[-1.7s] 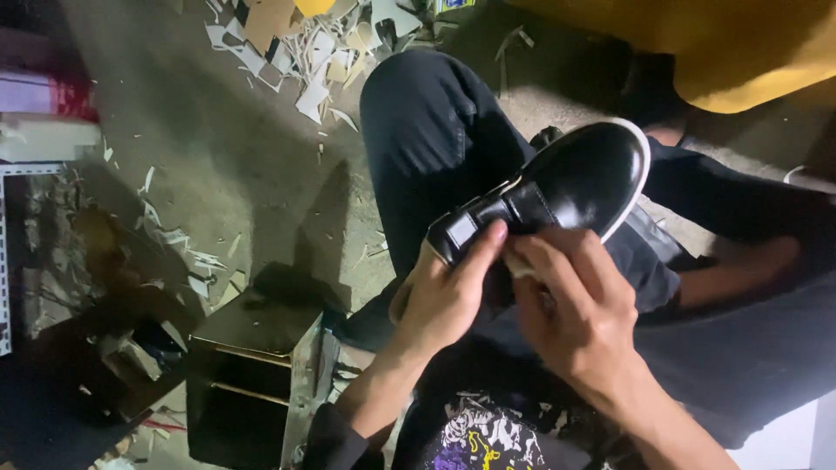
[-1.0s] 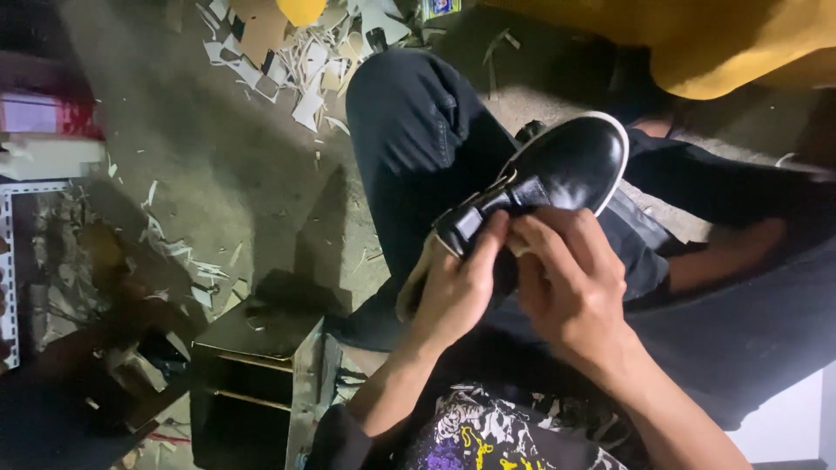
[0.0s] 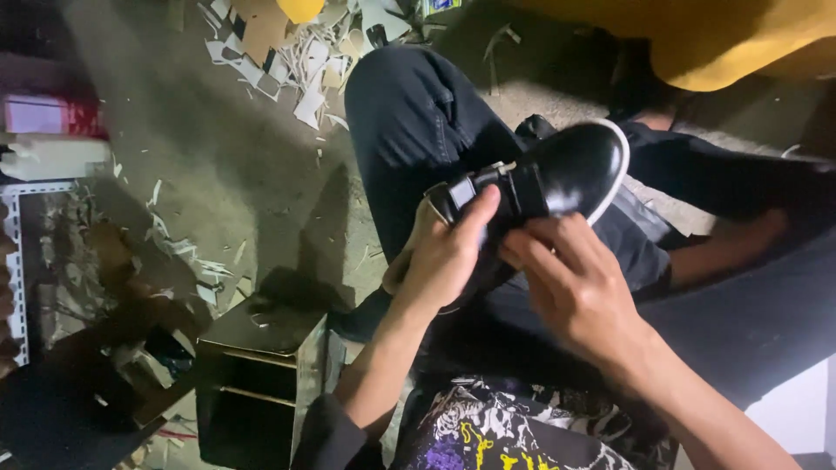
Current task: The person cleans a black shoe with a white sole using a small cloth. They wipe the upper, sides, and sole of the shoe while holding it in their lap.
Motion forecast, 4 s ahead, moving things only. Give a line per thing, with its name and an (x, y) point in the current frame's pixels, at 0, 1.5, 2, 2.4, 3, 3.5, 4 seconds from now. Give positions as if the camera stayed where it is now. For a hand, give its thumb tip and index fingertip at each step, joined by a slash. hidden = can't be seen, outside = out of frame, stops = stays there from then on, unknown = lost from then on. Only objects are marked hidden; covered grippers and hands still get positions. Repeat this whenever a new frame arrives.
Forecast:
black strap shoe with white sole: (522, 196) (528, 197) (535, 195) (534, 189) (544, 203) (532, 195) (543, 230)
left hand: (491, 194)/(482, 204) (503, 200)/(497, 203) (512, 195)/(498, 199) (513, 197)/(511, 195) (515, 206)/(506, 202) (498, 193)/(491, 192) (490, 254)/(479, 233)
right hand: (524, 245)/(506, 247) (528, 230)/(513, 226) (528, 221)/(517, 215) (529, 224)/(520, 218) (536, 229)/(525, 226) (534, 243)/(515, 238) (642, 274)/(647, 262)

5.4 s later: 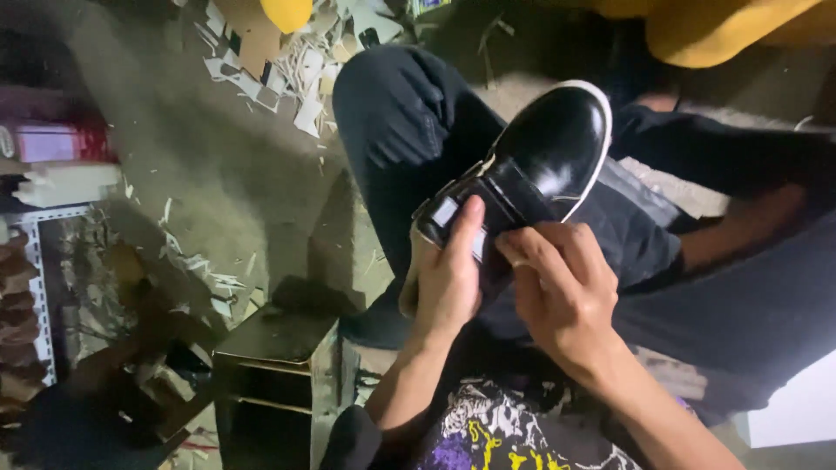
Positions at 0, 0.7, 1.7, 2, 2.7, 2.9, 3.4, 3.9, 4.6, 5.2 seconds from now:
black strap shoe with white sole: (520, 189) (522, 211) (514, 200) (514, 196) (521, 194) (525, 192) (522, 191) (529, 190) (515, 192) (530, 190)
small folded beige cloth: hidden (607, 264) hidden hidden hidden (483, 255) (485, 248) (494, 247) (485, 262) (493, 248)
left hand: (492, 196)/(482, 206) (465, 207)/(456, 184) (457, 168)/(458, 174) (464, 162)/(460, 169) (460, 175)/(474, 178) (464, 168)/(483, 173) (455, 161)/(484, 182) (450, 164)/(481, 184) (447, 157)/(478, 170) (456, 157)/(477, 184)
right hand: (519, 228)/(507, 225) (594, 260)/(590, 259) (480, 255)/(466, 247) (476, 252)/(471, 246) (486, 245)/(473, 239) (486, 234)/(474, 234) (486, 238)/(475, 234) (495, 233)/(482, 234) (486, 242)/(477, 243) (495, 236)/(484, 234)

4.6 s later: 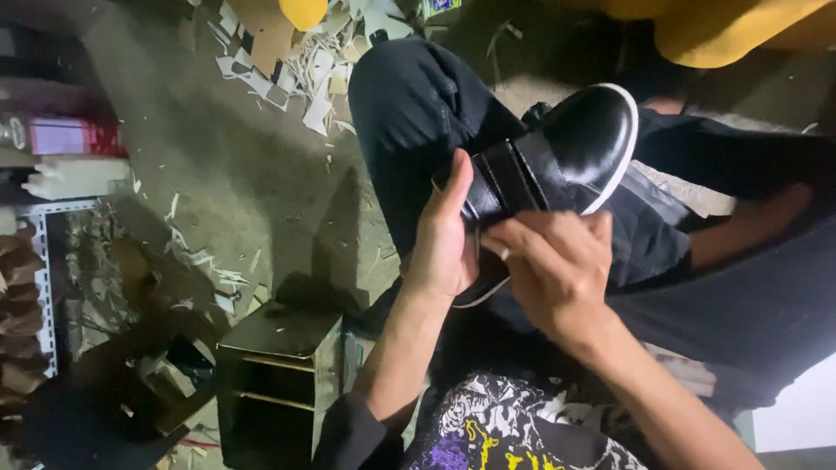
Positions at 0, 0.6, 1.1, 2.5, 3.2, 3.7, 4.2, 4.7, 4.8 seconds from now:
black strap shoe with white sole: (533, 180) (548, 178) (553, 184) (523, 171) (453, 181) (449, 174) (453, 166) (461, 169) (457, 162)
small folded beige cloth: (500, 251) (509, 236) (515, 245) (624, 294) (499, 276) (507, 271) (528, 257) (518, 267) (533, 256)
left hand: (466, 144)/(496, 158) (476, 144)/(496, 172) (486, 158)/(505, 180) (458, 294)/(468, 253) (470, 269)/(453, 239) (468, 258)/(468, 245) (470, 269)/(467, 264) (477, 251)/(470, 240) (480, 250)/(477, 247)
right hand: (502, 231)/(493, 232) (511, 225)/(500, 223) (515, 223)/(503, 224) (610, 294)/(611, 280) (492, 267)/(499, 254) (504, 253)/(514, 261) (501, 257)/(514, 259) (504, 253)/(511, 257) (508, 253)/(521, 264)

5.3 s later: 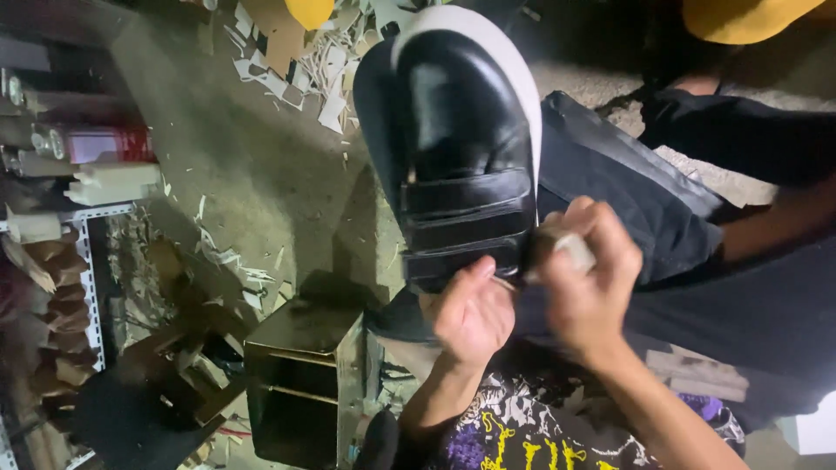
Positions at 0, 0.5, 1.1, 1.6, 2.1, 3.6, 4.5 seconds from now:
black strap shoe with white sole: (468, 159) (464, 176) (486, 158) (476, 164) (495, 171) (491, 168) (572, 254)
small folded beige cloth: (566, 252) (616, 326) (536, 283) (562, 292) (643, 279) (579, 273) (686, 323)
left hand: (473, 262)/(462, 227) (480, 320)/(446, 264) (494, 286)/(496, 261) (500, 277)/(473, 225) (494, 309)/(474, 341) (486, 302)/(465, 277) (532, 341)/(545, 329)
right hand: (533, 243)/(550, 251) (585, 322)/(592, 307) (524, 277)/(534, 274) (544, 264)/(565, 278) (618, 280)/(633, 291) (557, 265)/(576, 283) (660, 330)/(652, 307)

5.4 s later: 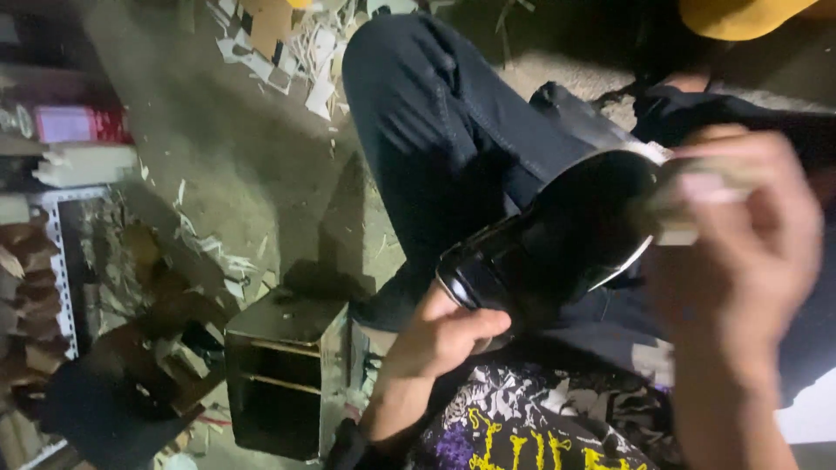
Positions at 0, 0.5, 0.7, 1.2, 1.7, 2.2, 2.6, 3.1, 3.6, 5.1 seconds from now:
black strap shoe with white sole: (549, 248) (499, 223) (497, 221) (510, 212) (518, 210) (516, 214) (515, 214) (518, 216) (528, 220) (489, 216)
small folded beige cloth: (699, 189) (764, 231) (695, 241) (537, 281) (532, 270) (529, 273) (536, 277) (545, 289) (548, 295) (522, 248)
left hand: (500, 319)/(504, 274) (435, 261)/(432, 259) (447, 266)/(437, 264) (490, 277)/(455, 241) (504, 283)/(474, 253) (499, 272)/(475, 249) (496, 269)/(466, 250) (496, 264)/(467, 246) (501, 264)/(478, 251) (461, 262)/(469, 252)
right hand: (679, 190)/(691, 164) (766, 213)/(763, 206) (680, 243)/(678, 238) (516, 276)/(537, 277) (519, 264)/(527, 269) (521, 261)/(522, 270) (520, 265)/(524, 277) (529, 270)/(528, 278) (540, 280)/(548, 286) (510, 244)/(521, 257)

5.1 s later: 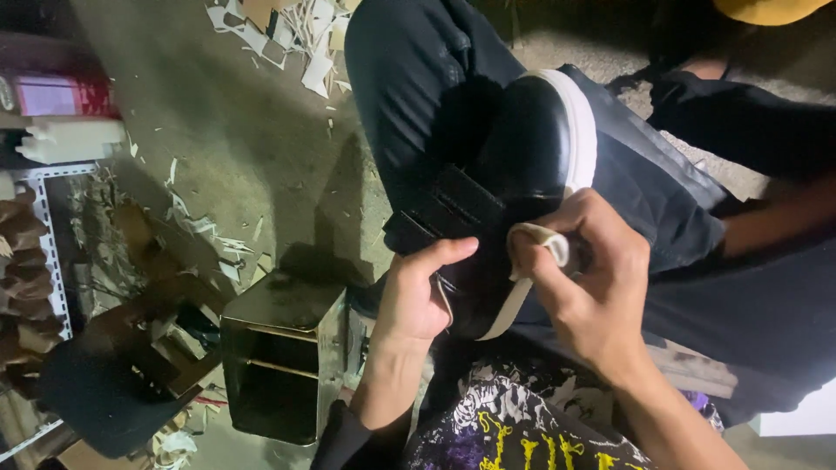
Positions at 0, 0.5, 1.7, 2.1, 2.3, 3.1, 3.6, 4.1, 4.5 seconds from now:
black strap shoe with white sole: (503, 205) (504, 205) (509, 213) (503, 206) (506, 204) (506, 210) (594, 276) (550, 259) (538, 239)
small folded beige cloth: (541, 243) (556, 247) (571, 257) (551, 250) (563, 251) (620, 242) outside (620, 290) (582, 256)
left hand: (472, 254)/(480, 243) (476, 246)/(477, 240) (488, 259)/(470, 233) (488, 249)/(464, 218) (492, 246)/(468, 215) (484, 256)/(470, 235) (537, 365)/(545, 342) (513, 286)/(525, 274) (531, 248)/(500, 249)
right hand: (527, 238)/(540, 252) (538, 239)/(558, 255) (528, 243)/(551, 251) (527, 232)/(541, 252) (538, 229)/(553, 254) (604, 232)/(617, 244) outside (609, 295)/(592, 282) (570, 270)/(561, 258)

